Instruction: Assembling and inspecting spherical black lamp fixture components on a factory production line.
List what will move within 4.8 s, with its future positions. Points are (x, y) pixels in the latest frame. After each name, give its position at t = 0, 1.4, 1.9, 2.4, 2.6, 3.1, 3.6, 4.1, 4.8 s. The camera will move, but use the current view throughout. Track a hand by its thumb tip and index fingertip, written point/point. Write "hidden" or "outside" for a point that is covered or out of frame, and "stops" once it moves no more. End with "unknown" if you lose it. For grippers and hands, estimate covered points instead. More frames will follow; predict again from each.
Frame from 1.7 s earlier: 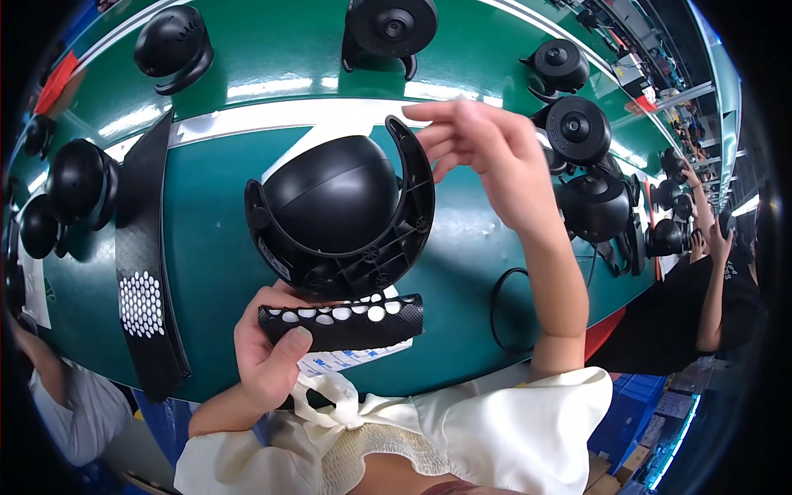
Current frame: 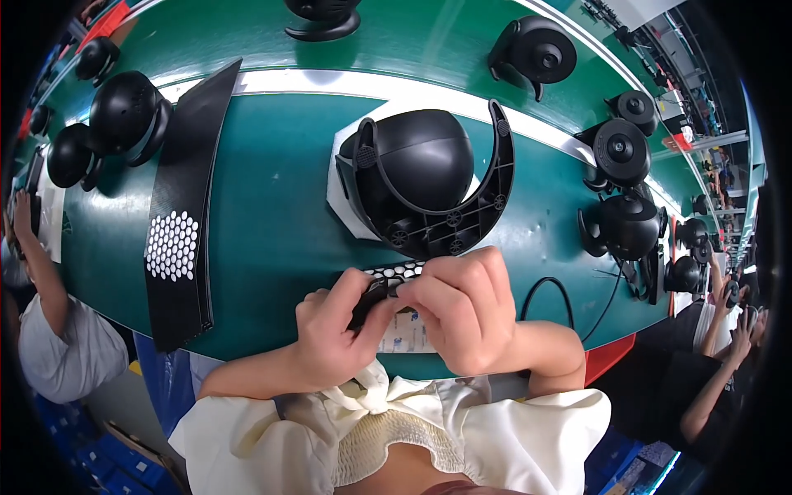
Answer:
black spherical lamp with crescent base: (423, 179) (404, 175) (413, 176) (415, 172) (412, 172) (414, 174) (414, 176) (414, 176) (421, 179)
black sheet of adhesive pads with 3M backing: (386, 295) (418, 317) (411, 314) (436, 323) (434, 324) (428, 321) (427, 320) (428, 319) (421, 312)
left hand: (392, 297)/(381, 292) (405, 333)/(398, 316) (387, 319)/(383, 301) (404, 324)/(421, 312) (400, 323)/(416, 312) (392, 319)/(404, 312) (389, 319)/(399, 311) (388, 320)/(397, 312) (386, 314)/(390, 297)
right hand: (420, 314)/(410, 275) (434, 270)/(417, 268) (471, 251)/(480, 218) (469, 223)/(465, 214) (472, 220)/(466, 210) (472, 228)/(468, 210) (460, 250)/(453, 205) (459, 229)/(449, 213) (559, 12)/(591, 13)

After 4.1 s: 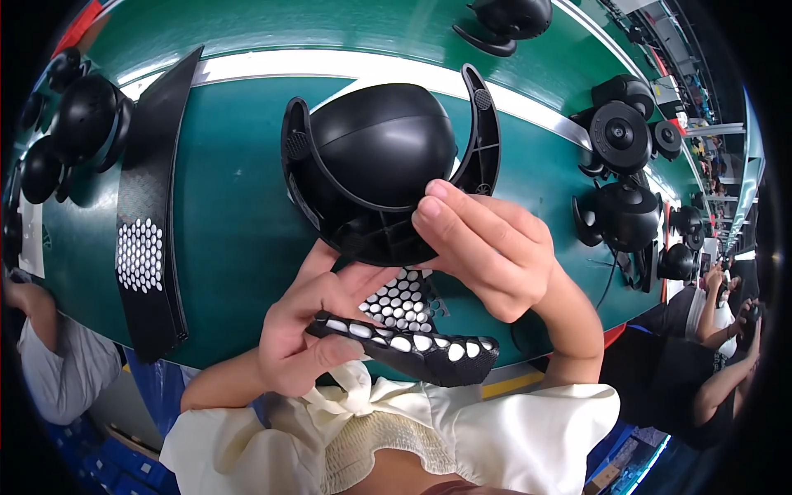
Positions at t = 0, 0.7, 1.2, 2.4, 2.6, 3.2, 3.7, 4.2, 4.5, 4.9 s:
black spherical lamp with crescent base: (507, 20) (507, 20) (564, 100) (581, 166) stops
black sheet of adhesive pads with 3M backing: (405, 340) (399, 329) (385, 315) (362, 329) (372, 324) (405, 357) (397, 360) (393, 342) stops
left hand: (360, 344)/(370, 332) (359, 331)/(362, 312) (356, 326)/(345, 271) (363, 337)/(361, 313) (371, 334)/(364, 317) (395, 370)/(407, 352) (380, 368)/(391, 347) (377, 355)/(386, 329) (382, 360)/(394, 331) (375, 362)/(385, 331)
right hand: (442, 230)/(429, 214) outside (585, 73)/(557, 50) (428, 344)/(408, 319) (430, 345)/(419, 323) (447, 267)/(456, 230) (452, 274)/(432, 263) (454, 267)/(456, 243) (498, 209)/(502, 196) (486, 222)/(491, 206)

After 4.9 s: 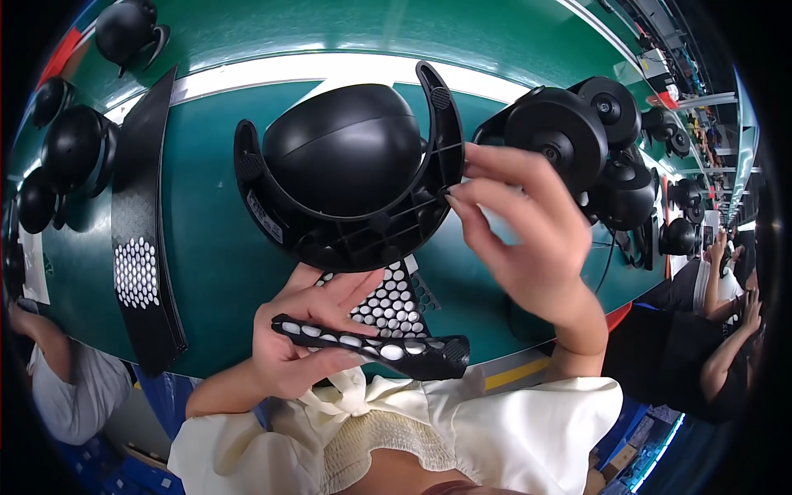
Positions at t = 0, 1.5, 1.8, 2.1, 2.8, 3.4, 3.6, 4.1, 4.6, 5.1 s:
black spherical lamp with crescent base: (346, 173) (335, 172) (301, 10) outside outside stops
black spherical lamp with crescent base: (129, 33) (129, 33) (129, 33) (129, 33) (129, 33) (129, 33) (129, 33) (129, 33) (112, 41) (131, 15)
black sheet of adhesive pads with 3M backing: (376, 344) (377, 318) (374, 319) (360, 299) (303, 304) (284, 265) (279, 255) (200, 309) (217, 282) (215, 284)
left hand: (360, 360)/(366, 328) (384, 340)/(375, 323) (380, 332)/(393, 295) (355, 292)/(343, 289) (288, 307)/(274, 268) (268, 264)/(254, 230) (246, 260)/(244, 186) (166, 309)/(158, 291) (194, 289)/(181, 291) (189, 295)/(174, 295)
right hand: (462, 210)/(465, 194) (420, 187)/(408, 184) (376, 49)/(384, 47) (370, 11)/(371, 9) (354, 41)/(365, 26) (352, 290)/(297, 186) (309, 236)/(300, 189) (244, 248)/(244, 213) (145, 26)/(114, 15) (146, 28)/outside

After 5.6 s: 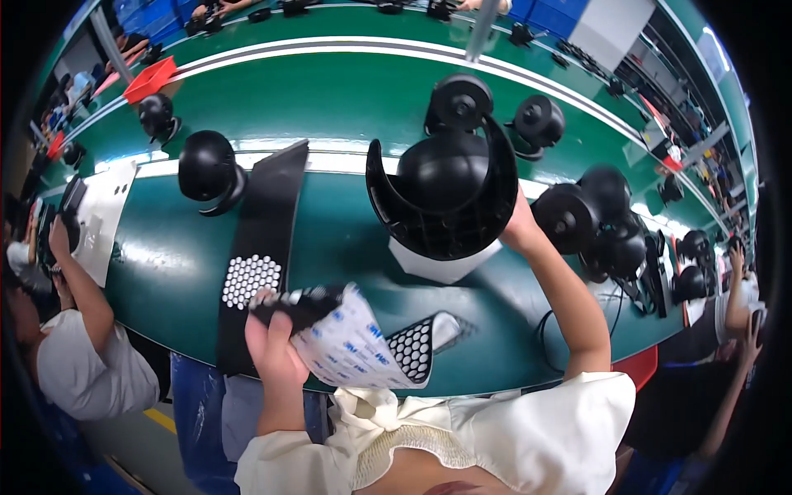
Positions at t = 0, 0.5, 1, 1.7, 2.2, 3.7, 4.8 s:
black spherical lamp with crescent base: (443, 192) (442, 221) (433, 224) (433, 224) (433, 224) (432, 235) (455, 234)
black sheet of adhesive pads with 3M backing: (334, 328) (426, 287) (425, 301) (433, 311) (430, 313) (457, 336) (437, 317)
left hand: (287, 315)/(278, 288) (399, 288)/(393, 262) (410, 313)/(396, 300) (421, 317)/(421, 297) (433, 312)/(428, 297) (449, 350)/(454, 323) (435, 327)/(435, 303)
right hand: (472, 219)/(474, 155) (461, 261)/(478, 193) (502, 251)/(508, 232) (479, 301)/(476, 277) (488, 301)/(475, 271) (422, 217)/(417, 176) (512, 181)/(512, 173)

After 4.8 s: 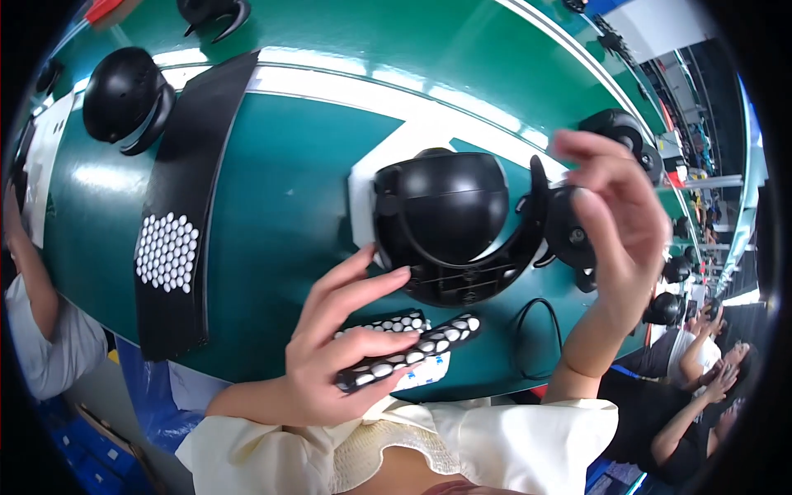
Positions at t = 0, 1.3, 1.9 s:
black sheet of adhesive pads with 3M backing: (406, 353) (395, 341) (402, 333)
left hand: (400, 361)/(407, 338) (376, 342)/(371, 315) (373, 338)/(370, 292)
right hand: (576, 191)/(578, 177) (548, 177)/(494, 166) (552, 200)/(548, 168)

